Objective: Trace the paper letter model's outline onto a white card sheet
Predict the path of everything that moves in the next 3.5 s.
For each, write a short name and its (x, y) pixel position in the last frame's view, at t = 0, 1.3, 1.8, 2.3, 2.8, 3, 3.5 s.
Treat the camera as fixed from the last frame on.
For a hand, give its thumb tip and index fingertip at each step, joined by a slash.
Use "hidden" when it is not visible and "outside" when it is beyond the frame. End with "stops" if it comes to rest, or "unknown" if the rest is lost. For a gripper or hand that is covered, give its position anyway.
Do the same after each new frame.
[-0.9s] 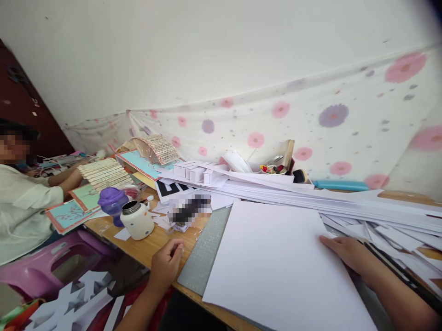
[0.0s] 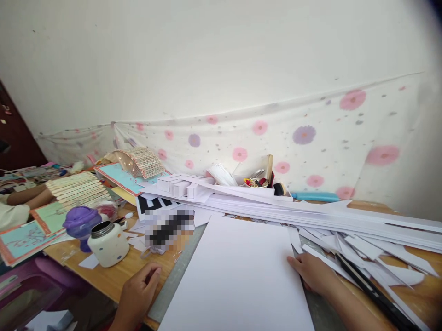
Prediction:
white card sheet: (242, 280) (243, 262) (243, 254) (243, 246) (240, 259) (238, 263) (239, 273)
left hand: (160, 269)/(162, 272) (187, 254)/(189, 258) (201, 244)/(204, 240) (196, 232)/(199, 231) (200, 238)/(203, 237) stops
right hand: (290, 256)/(298, 275) (290, 253)/(295, 271) (289, 251)/(296, 268) (286, 241)/(287, 238) unknown

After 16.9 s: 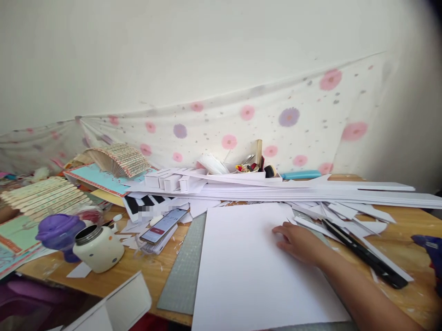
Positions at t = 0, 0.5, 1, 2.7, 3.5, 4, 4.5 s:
white 3D paper letter model: hidden (244, 234) (251, 239) (247, 249) (251, 249) (258, 250) (258, 252)
right hand: (282, 243)/(273, 235) (282, 220)/(274, 218) (281, 218)/(278, 223) (292, 228)/(284, 220) (292, 231)/(286, 220) unknown

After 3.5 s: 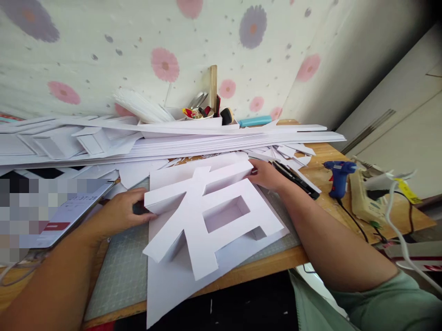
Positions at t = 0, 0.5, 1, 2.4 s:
left hand: (158, 213)/(156, 200) (152, 225)/(155, 209) (150, 218)/(151, 207) (157, 204)/(158, 193)

